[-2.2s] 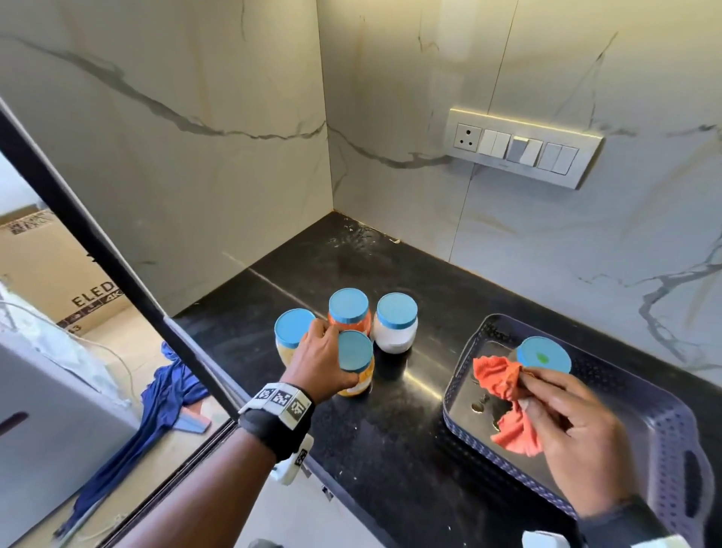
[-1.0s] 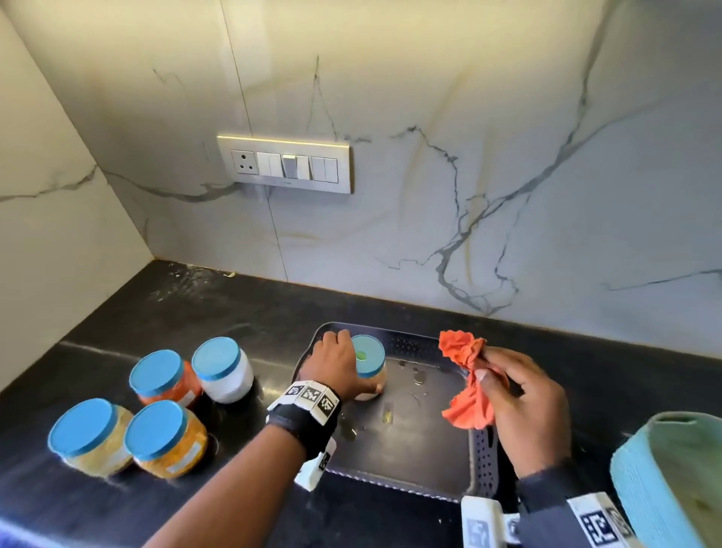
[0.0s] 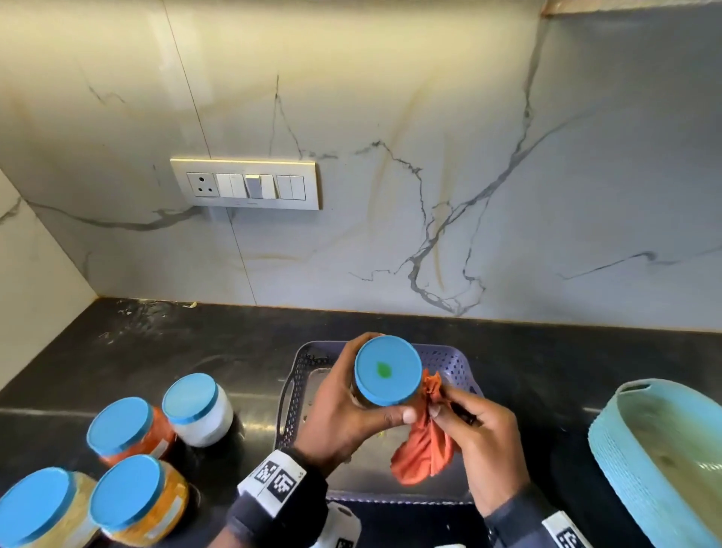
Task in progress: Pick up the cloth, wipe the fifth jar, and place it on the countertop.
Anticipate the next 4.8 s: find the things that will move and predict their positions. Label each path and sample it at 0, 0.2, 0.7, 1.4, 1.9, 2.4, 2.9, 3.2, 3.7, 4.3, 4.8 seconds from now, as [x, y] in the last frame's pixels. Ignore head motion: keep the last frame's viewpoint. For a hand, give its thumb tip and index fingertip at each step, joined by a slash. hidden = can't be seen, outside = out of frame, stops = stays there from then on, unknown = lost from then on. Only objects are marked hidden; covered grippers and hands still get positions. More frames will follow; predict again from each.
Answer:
orange cloth: [426, 435] [448, 414] [415, 369] [443, 362] [428, 358] [417, 371] [426, 390] [416, 354] [407, 359] [443, 380] [445, 398]
blue-lidded jar of brown powder: [386, 376] [398, 389] [394, 374] [407, 373] [399, 376] [394, 365] [391, 362] [394, 368] [390, 371] [387, 361] [388, 390]
left hand: [412, 416]/[382, 345] [428, 427]/[401, 357] [429, 411]/[411, 345] [433, 416]/[421, 345] [426, 410]/[414, 342] [421, 404]/[405, 334] [420, 404]/[401, 337] [421, 401]/[405, 333] [422, 402]/[403, 337] [422, 396]/[391, 333] [364, 351]/[397, 354]
right hand: [431, 407]/[427, 387] [450, 395]/[449, 379] [408, 374]/[401, 358] [431, 361]/[433, 348] [411, 353]/[412, 340] [404, 377]/[395, 365] [419, 396]/[407, 388] [408, 356]/[401, 342] [402, 364]/[392, 351] [433, 374]/[426, 363] [439, 371]/[434, 357]

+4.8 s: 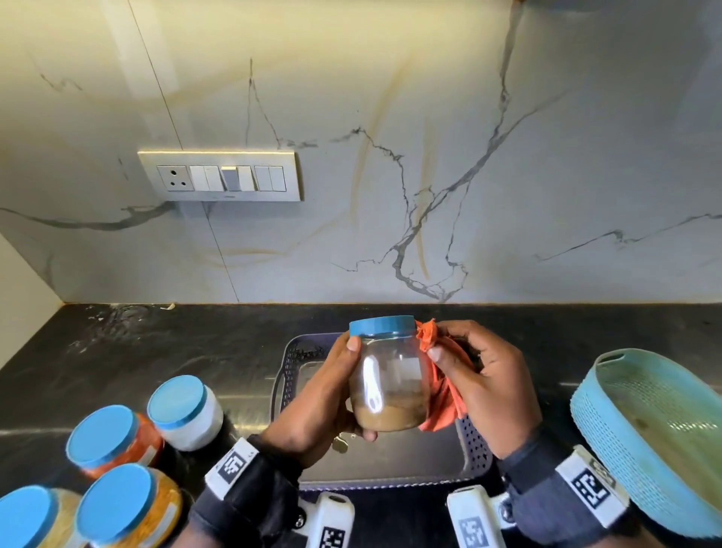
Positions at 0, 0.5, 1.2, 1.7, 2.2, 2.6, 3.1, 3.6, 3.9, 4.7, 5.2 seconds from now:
orange cloth: [441, 379] [423, 375] [403, 373] [404, 359] [387, 355] [404, 337] [398, 354] [415, 357] [382, 368] [412, 338] [407, 350]
blue-lidded jar of brown powder: [387, 374] [375, 375] [365, 367] [373, 362] [367, 348] [368, 340] [362, 334] [362, 331] [378, 346] [382, 348] [372, 335]
left hand: [360, 338]/[390, 339] [377, 357]/[368, 341] [383, 360]/[367, 334] [373, 343]/[361, 315] [364, 330]/[361, 308] [362, 319]/[364, 301] [355, 307]/[359, 300] [347, 301]/[370, 298] [366, 318]/[383, 315] [374, 315]/[374, 304] [351, 302]/[369, 304]
right hand: [433, 352]/[429, 339] [420, 369]/[414, 350] [399, 390]/[391, 329] [402, 371]/[393, 338] [405, 367]/[383, 352] [412, 348]/[393, 335] [414, 360]/[395, 352] [419, 353]/[400, 349] [406, 372]/[385, 361] [428, 342]/[406, 331] [424, 351]/[401, 347]

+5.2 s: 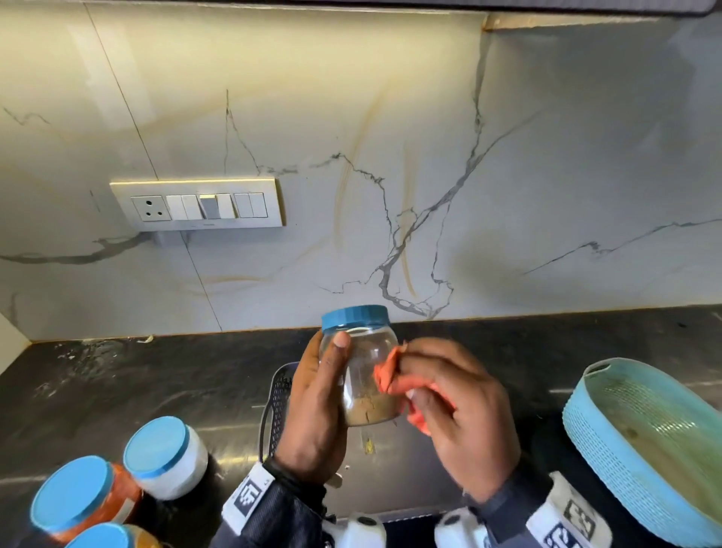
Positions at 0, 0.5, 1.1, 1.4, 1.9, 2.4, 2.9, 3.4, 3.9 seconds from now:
orange cloth: [399, 382] [406, 394] [395, 367] [375, 414] [382, 389] [398, 370] [381, 383] [380, 385] [391, 380]
blue-lidded jar of brown powder: [362, 366] [361, 361] [367, 390] [353, 378] [348, 372] [351, 376] [348, 362] [350, 378] [351, 375]
left hand: [339, 335]/[358, 332] [338, 327]/[347, 322] [365, 361]/[364, 350] [349, 344]/[353, 342] [331, 330]/[349, 331] [326, 342]/[357, 335] [305, 334]/[358, 335] [347, 355]/[349, 341] [343, 348]/[351, 339]
right hand: [417, 381]/[393, 380] [422, 393]/[396, 391] [413, 361]/[391, 353] [401, 402]/[378, 399] [407, 379]/[381, 371] [406, 357]/[386, 343] [400, 383]/[376, 376] [391, 380]/[376, 362] [404, 369]/[388, 361]

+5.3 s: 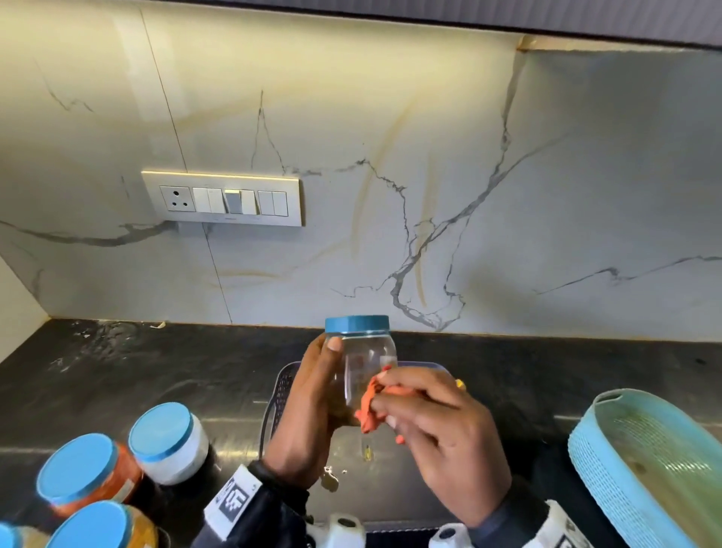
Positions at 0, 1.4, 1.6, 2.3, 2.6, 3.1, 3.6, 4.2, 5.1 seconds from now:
orange cloth: [376, 403] [385, 411] [410, 365] [372, 417] [380, 411] [375, 413] [392, 398] [386, 417] [300, 454]
blue-lidded jar of brown powder: [361, 368] [364, 374] [376, 380] [366, 383] [361, 381] [350, 368] [354, 358] [332, 365] [176, 490]
left hand: [336, 336]/[365, 338] [337, 337]/[380, 345] [349, 344]/[390, 346] [374, 360]/[371, 366] [360, 345]/[369, 355] [338, 330]/[362, 337] [322, 324]/[368, 328] [332, 346]/[340, 334] [204, 482]/[169, 439]
right hand: [392, 409]/[375, 401] [408, 418]/[392, 414] [426, 364]/[410, 351] [389, 414]/[369, 417] [402, 414]/[384, 409] [400, 414]/[379, 415] [409, 398]/[393, 387] [389, 410]/[378, 392] [296, 437]/[280, 424]

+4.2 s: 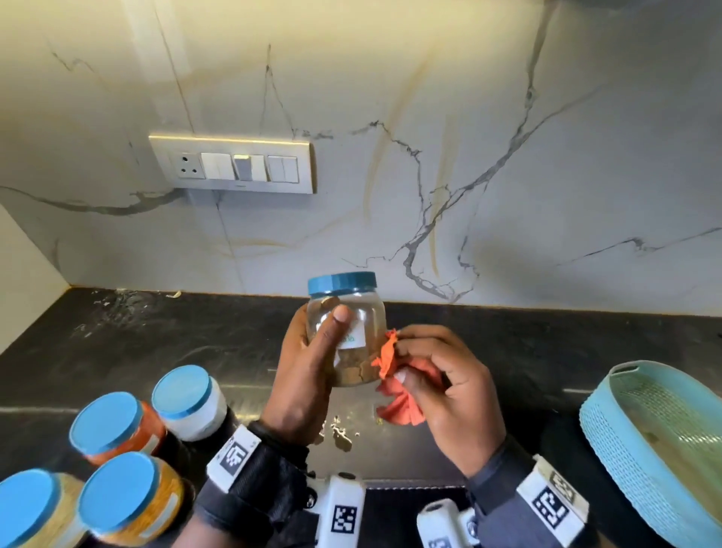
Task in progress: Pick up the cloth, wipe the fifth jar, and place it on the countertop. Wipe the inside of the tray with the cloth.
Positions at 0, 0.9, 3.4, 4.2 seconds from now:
orange cloth: [400, 381] [315, 415] [412, 399] [338, 386]
blue-lidded jar of brown powder: [346, 329] [198, 446] [215, 446] [215, 446]
left hand: [346, 310]/[353, 300] [224, 439]/[188, 399] [306, 432]/[298, 395] [305, 439]/[298, 412]
right hand: [403, 374]/[392, 356] [310, 399]/[295, 386] [452, 441]/[434, 413] [351, 387]/[336, 381]

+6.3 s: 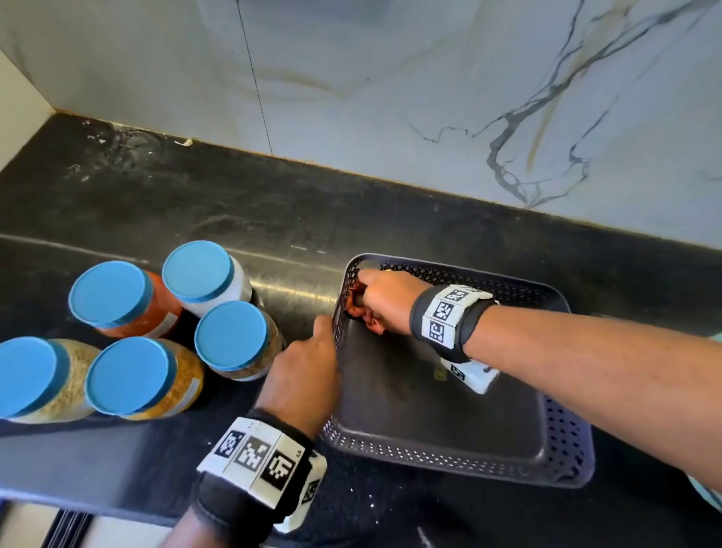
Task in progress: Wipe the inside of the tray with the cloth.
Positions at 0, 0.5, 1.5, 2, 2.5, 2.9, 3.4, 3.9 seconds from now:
orange cloth: [361, 307] [354, 313] [368, 300] [355, 380] [427, 272] [419, 294] [376, 361] [368, 343]
dark purple perforated tray: [451, 368] [451, 368] [451, 368] [451, 368] [479, 366] [477, 361] [483, 366] [485, 370]
left hand: [336, 350]/[334, 336] [336, 356]/[335, 339] [346, 356]/[344, 338] [342, 359]/[343, 344] [365, 286]/[360, 275] [339, 338]/[342, 329] [348, 334]/[352, 324] [347, 333]/[363, 321]
right hand: [379, 310]/[366, 319] [357, 313]/[358, 307] [383, 307]/[380, 309] [380, 382]/[371, 385] [434, 270]/[423, 269] [423, 296]/[414, 288] [380, 350]/[374, 348] [364, 335]/[358, 338]

